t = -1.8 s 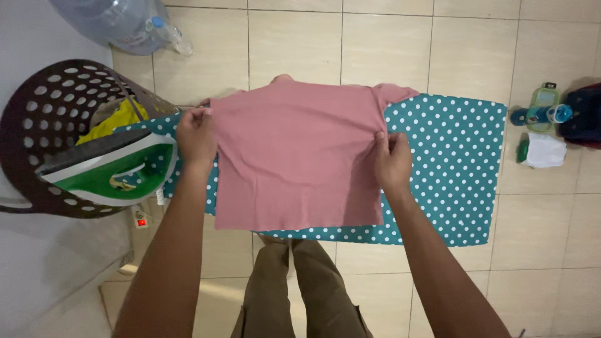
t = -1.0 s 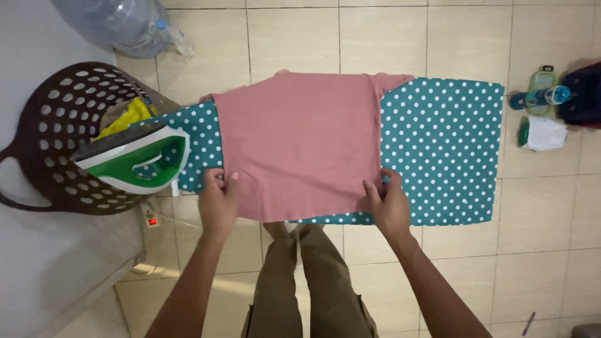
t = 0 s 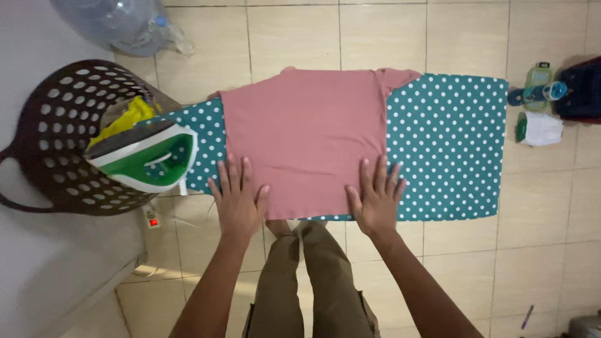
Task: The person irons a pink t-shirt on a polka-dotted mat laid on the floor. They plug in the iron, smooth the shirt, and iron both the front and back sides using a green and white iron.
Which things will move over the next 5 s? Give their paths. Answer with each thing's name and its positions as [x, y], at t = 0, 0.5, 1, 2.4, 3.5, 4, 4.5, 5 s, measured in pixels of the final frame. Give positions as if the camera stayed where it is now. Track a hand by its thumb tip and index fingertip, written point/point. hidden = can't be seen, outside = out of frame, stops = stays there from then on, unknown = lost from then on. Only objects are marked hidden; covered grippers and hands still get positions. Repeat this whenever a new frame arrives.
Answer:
green and white iron: [150, 158] [150, 158] [157, 153] [291, 197] [368, 131] [343, 197] [350, 153] [342, 163]
left hand: [267, 187]/[244, 158] [226, 226]/[210, 208] [107, 214]/[112, 211] [259, 173]/[248, 154] [274, 175]/[256, 143] [273, 177]/[256, 146] [272, 179]/[253, 149] [237, 188]/[216, 188]
right hand: [349, 188]/[366, 160] [215, 211]/[221, 181] [172, 178]/[175, 175] [291, 195]/[301, 197] [378, 109]/[379, 126] [342, 199]/[349, 195] [352, 139]/[360, 144] [339, 155]/[345, 156]

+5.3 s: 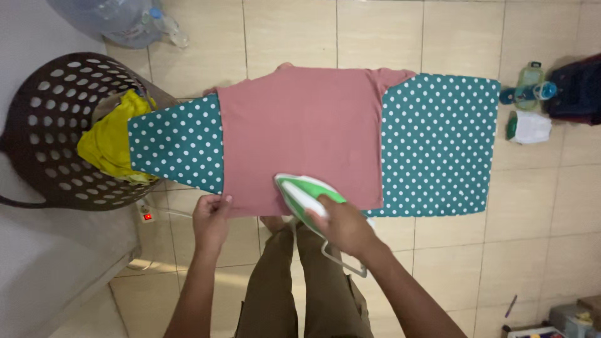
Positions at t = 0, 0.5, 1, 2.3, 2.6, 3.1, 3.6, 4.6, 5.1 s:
green and white iron: [313, 204] [327, 208] [263, 136] [351, 211] [320, 150] [324, 127] [309, 184] [29, 205] [139, 182]
left hand: [229, 199]/[224, 200] [229, 203]/[224, 195] [228, 208]/[220, 203] [265, 192]/[257, 168] [266, 192]/[259, 168] [266, 194]/[258, 171] [242, 186]/[239, 173] [151, 181]/[129, 176] [204, 196]/[179, 196]
right hand: [313, 211]/[323, 204] [329, 197]/[339, 189] [259, 119]/[276, 118] [350, 201]/[352, 202] [318, 135]/[326, 140] [330, 108]/[336, 113] [304, 175]/[313, 175] [226, 180]/[240, 174] [294, 202]/[294, 197]

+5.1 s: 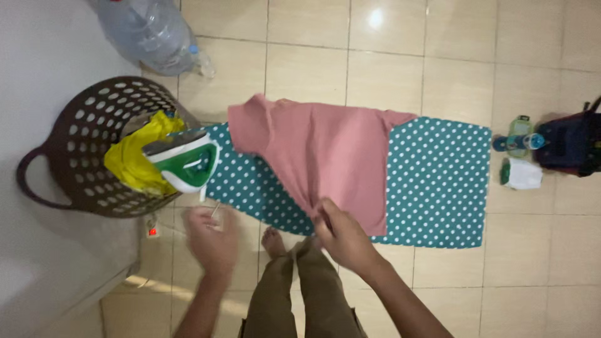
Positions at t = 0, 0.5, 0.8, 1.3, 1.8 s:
pink t-shirt: [333, 160] [375, 137] [356, 78] [316, 165] [315, 148]
left hand: [232, 208]/[209, 207] [258, 73]/[268, 54] [238, 104]/[248, 74] [248, 249]/[256, 236] [240, 180]/[232, 174]
right hand: [318, 217]/[317, 214] [480, 121]/[478, 111] [497, 125]/[498, 116] [404, 228]/[400, 222] [396, 189]/[405, 174]

